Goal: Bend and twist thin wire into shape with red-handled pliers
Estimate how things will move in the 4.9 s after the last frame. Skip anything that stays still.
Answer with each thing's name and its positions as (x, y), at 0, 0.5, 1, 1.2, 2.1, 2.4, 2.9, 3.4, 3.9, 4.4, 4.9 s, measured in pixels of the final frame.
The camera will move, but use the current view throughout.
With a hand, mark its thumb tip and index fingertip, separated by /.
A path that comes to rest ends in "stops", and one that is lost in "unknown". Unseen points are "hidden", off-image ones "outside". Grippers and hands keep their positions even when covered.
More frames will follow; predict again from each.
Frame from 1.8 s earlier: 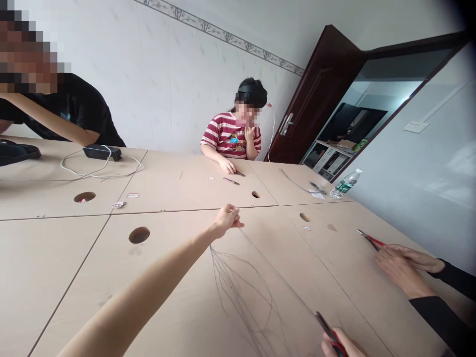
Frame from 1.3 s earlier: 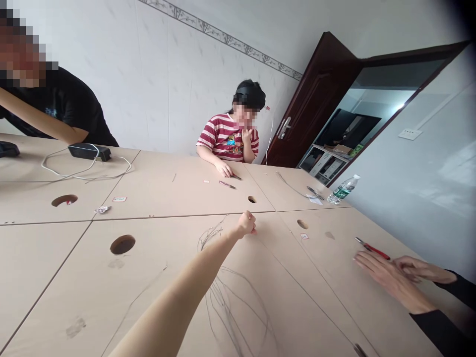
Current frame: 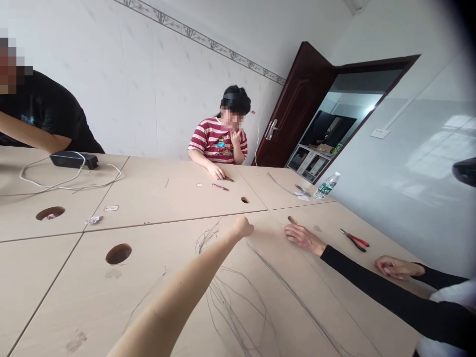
red-handled pliers: hidden (328, 302) (330, 331) (332, 345) (257, 312) (269, 330) (251, 279) (249, 277) (254, 275) (259, 278) (256, 273)
loose bundle of thin wires: (227, 302) (227, 302) (227, 302) (227, 302) (222, 320) (231, 321) (232, 320) (235, 323) (238, 328) (250, 339) (243, 339)
right hand: (295, 224)/(284, 226) (332, 307)/(322, 285) unknown

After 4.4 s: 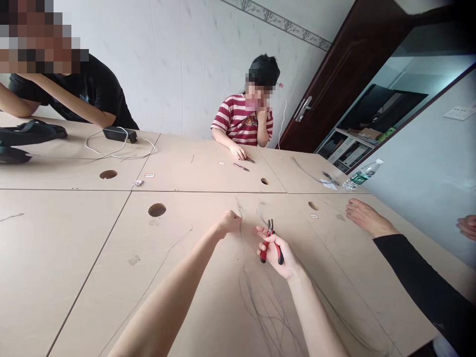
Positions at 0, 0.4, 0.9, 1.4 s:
right hand: (266, 240)/(260, 230) (264, 238)/(259, 228) (270, 245)/(265, 235) (261, 230)/(257, 227)

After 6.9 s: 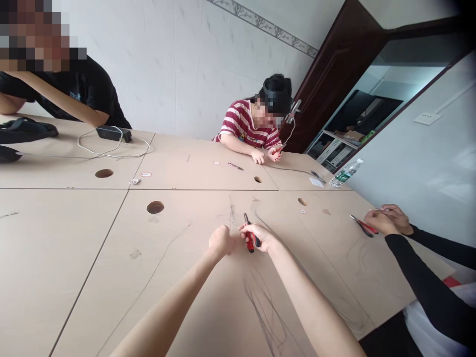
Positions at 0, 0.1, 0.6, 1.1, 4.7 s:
red-handled pliers: (249, 234) (249, 234) (249, 234) (248, 233) outside
loose bundle of thin wires: (253, 288) (253, 288) (255, 287) (257, 286) outside
left hand: (236, 234)/(233, 236) (237, 234)/(234, 236) (241, 232)/(239, 238) (229, 221)/(232, 231) (97, 213)/(94, 209)
right hand: (238, 224)/(236, 226) (238, 225)/(236, 227) (237, 224)/(234, 226) (238, 222)/(235, 223) outside

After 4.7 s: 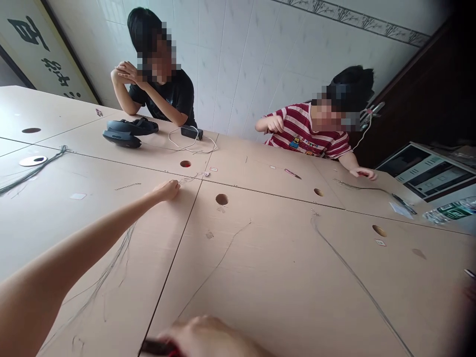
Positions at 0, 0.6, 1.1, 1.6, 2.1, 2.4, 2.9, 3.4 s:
red-handled pliers: (165, 348) (221, 307) (235, 313) (235, 313) (217, 258) (184, 221) (177, 221) (175, 219)
loose bundle of thin wires: (119, 250) (102, 275) (132, 247) (149, 231) (116, 270) (106, 279) (100, 284) (98, 292)
left hand: (181, 191)/(179, 188) (181, 209)/(177, 206) (188, 174)/(185, 177) (190, 160)/(191, 164) (165, 221)/(164, 229) (170, 221)/(164, 229) (162, 227)/(154, 235) (151, 238)/(140, 249)
right hand: (183, 346)/(167, 324) (232, 320)/(207, 279) (246, 327)/(218, 285) (247, 325)/(216, 283) (223, 267)/(203, 235) (186, 235)/(178, 203) (179, 235)/(175, 205) (176, 232)/(168, 203)

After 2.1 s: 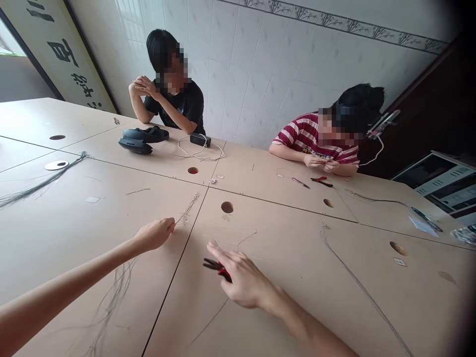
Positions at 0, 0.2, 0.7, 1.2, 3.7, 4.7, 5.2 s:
red-handled pliers: (221, 269) (189, 229) (182, 227) (180, 226) (225, 326) (303, 302) (303, 302)
loose bundle of thin wires: (123, 276) (113, 284) (107, 289) (104, 297) (207, 218) stops
slim bundle of thin wires: (362, 287) (362, 287) (362, 287) (362, 287) (362, 287) (362, 287) (357, 257)
left hand: (171, 227)/(170, 235) (176, 228)/(170, 235) (168, 233)/(160, 241) (157, 244)/(146, 255) (173, 332)/(187, 297) (273, 262)/(277, 260) (262, 253)/(264, 246)
right hand: (226, 280)/(207, 244) (191, 243)/(184, 210) (184, 242)/(181, 212) (181, 239)/(175, 210) (233, 344)/(215, 290) (310, 276)/(311, 261) (325, 218)/(328, 218)

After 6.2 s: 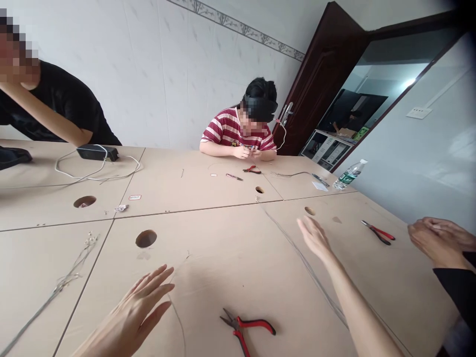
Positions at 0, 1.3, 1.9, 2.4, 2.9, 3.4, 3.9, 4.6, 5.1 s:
single thin wire: (179, 319) outside (193, 298) (220, 300) (239, 312) (221, 294) (219, 298) (192, 312) (193, 306)
left hand: (170, 306)/(176, 286) (175, 270)/(176, 281) (171, 281)/(174, 287) unknown
right hand: (299, 220)/(302, 216) (245, 349)/(244, 326) (170, 272)/(169, 274) (243, 221)/(244, 226) (219, 259)/(227, 268) (175, 281)/(187, 293) (170, 287)/(175, 295) (176, 279)/(153, 275) (169, 281)/(151, 283)

